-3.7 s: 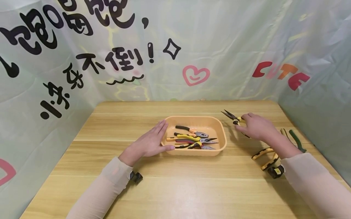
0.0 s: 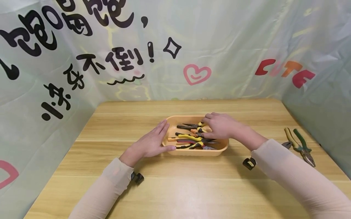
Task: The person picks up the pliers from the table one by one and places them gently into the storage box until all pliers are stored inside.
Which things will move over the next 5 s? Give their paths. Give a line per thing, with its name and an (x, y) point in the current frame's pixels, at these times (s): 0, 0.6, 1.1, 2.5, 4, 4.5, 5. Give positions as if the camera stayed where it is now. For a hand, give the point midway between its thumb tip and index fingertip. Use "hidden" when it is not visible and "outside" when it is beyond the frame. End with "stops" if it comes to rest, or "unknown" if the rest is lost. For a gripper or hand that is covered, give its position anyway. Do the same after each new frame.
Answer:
yellow and black needle-nose pliers: (200, 128) (197, 128) (195, 129) stops
right hand: (205, 129) (202, 129) (199, 129) (196, 130) (195, 134) (201, 136) (202, 138)

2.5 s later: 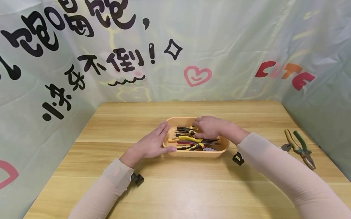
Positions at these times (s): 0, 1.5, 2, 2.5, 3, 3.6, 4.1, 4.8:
right hand: (196, 131) (196, 135) (201, 137) (202, 139) (206, 137) (211, 134) (219, 131) (230, 132)

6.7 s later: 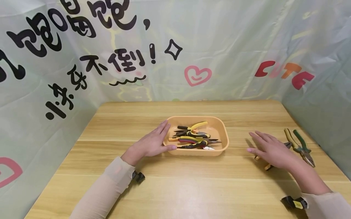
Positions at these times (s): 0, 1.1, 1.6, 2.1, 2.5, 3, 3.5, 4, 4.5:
orange-yellow and black combination pliers: (269, 164) (269, 164) (269, 164) (272, 156) (272, 156) (269, 153) (263, 148) (260, 145) (259, 144)
right hand: (253, 142) (262, 147) (263, 151) (276, 146) (278, 147) (272, 144) (261, 141) (262, 145) (262, 146)

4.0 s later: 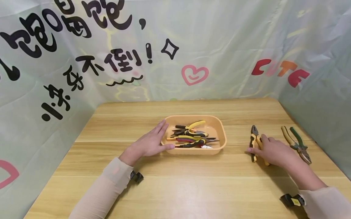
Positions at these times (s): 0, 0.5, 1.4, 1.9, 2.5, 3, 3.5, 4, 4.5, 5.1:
orange-yellow and black combination pliers: (256, 143) (255, 141) (256, 139) (256, 138) (254, 138) (253, 136) (251, 137) (251, 133) stops
right hand: (259, 143) (259, 144) (260, 142) (263, 142) (259, 140) (258, 138) (256, 139) (255, 135) stops

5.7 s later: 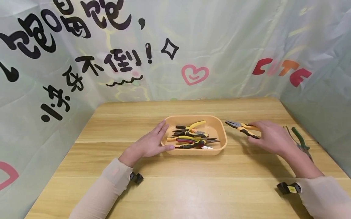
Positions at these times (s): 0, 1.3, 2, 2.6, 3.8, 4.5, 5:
orange-yellow and black combination pliers: (246, 128) (230, 126) (219, 128) (211, 132) (198, 138) (191, 139) (192, 139)
right hand: (253, 131) (237, 128) (226, 130) (218, 132) (202, 139) (196, 138) (196, 139)

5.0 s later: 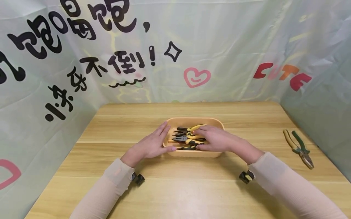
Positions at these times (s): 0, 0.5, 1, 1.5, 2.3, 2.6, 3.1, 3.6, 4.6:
right hand: (197, 141) (198, 141) (198, 137) (199, 137) (206, 135) (209, 135) (213, 134) (219, 133) (235, 130)

